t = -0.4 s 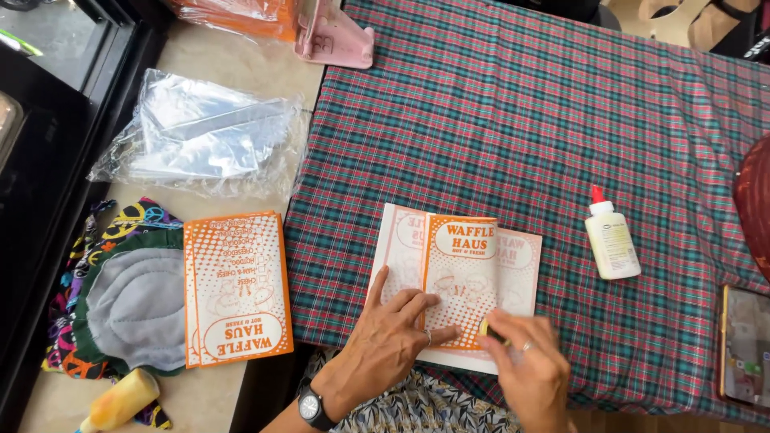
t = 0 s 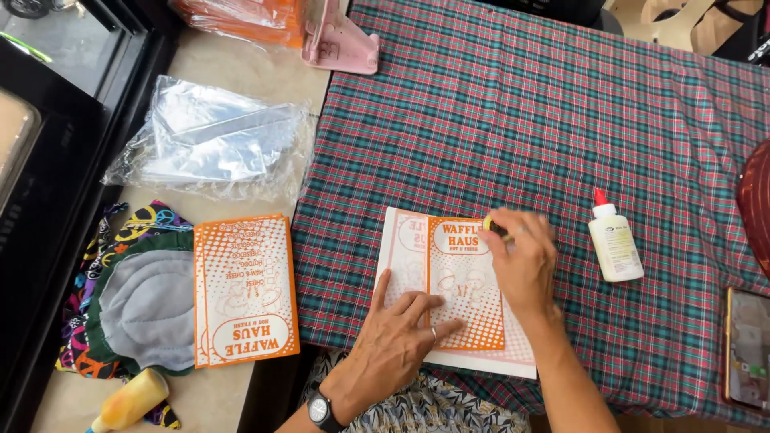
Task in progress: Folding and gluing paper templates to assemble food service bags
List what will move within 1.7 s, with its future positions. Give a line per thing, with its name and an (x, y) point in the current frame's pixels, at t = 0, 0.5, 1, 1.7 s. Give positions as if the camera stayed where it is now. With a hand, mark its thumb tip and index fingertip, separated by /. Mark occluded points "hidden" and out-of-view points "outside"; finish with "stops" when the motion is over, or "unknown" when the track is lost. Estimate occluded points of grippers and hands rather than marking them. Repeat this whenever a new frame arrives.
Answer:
small round yellow and black creasing tool: (493, 225) (531, 330) (549, 331) (465, 293)
left hand: (428, 337)/(459, 323) (432, 336)/(442, 297) (430, 329)/(458, 325) (433, 339)/(441, 306)
right hand: (478, 234)/(492, 213) (516, 344)/(529, 321) (534, 335)/(549, 318) (453, 304)/(463, 283)

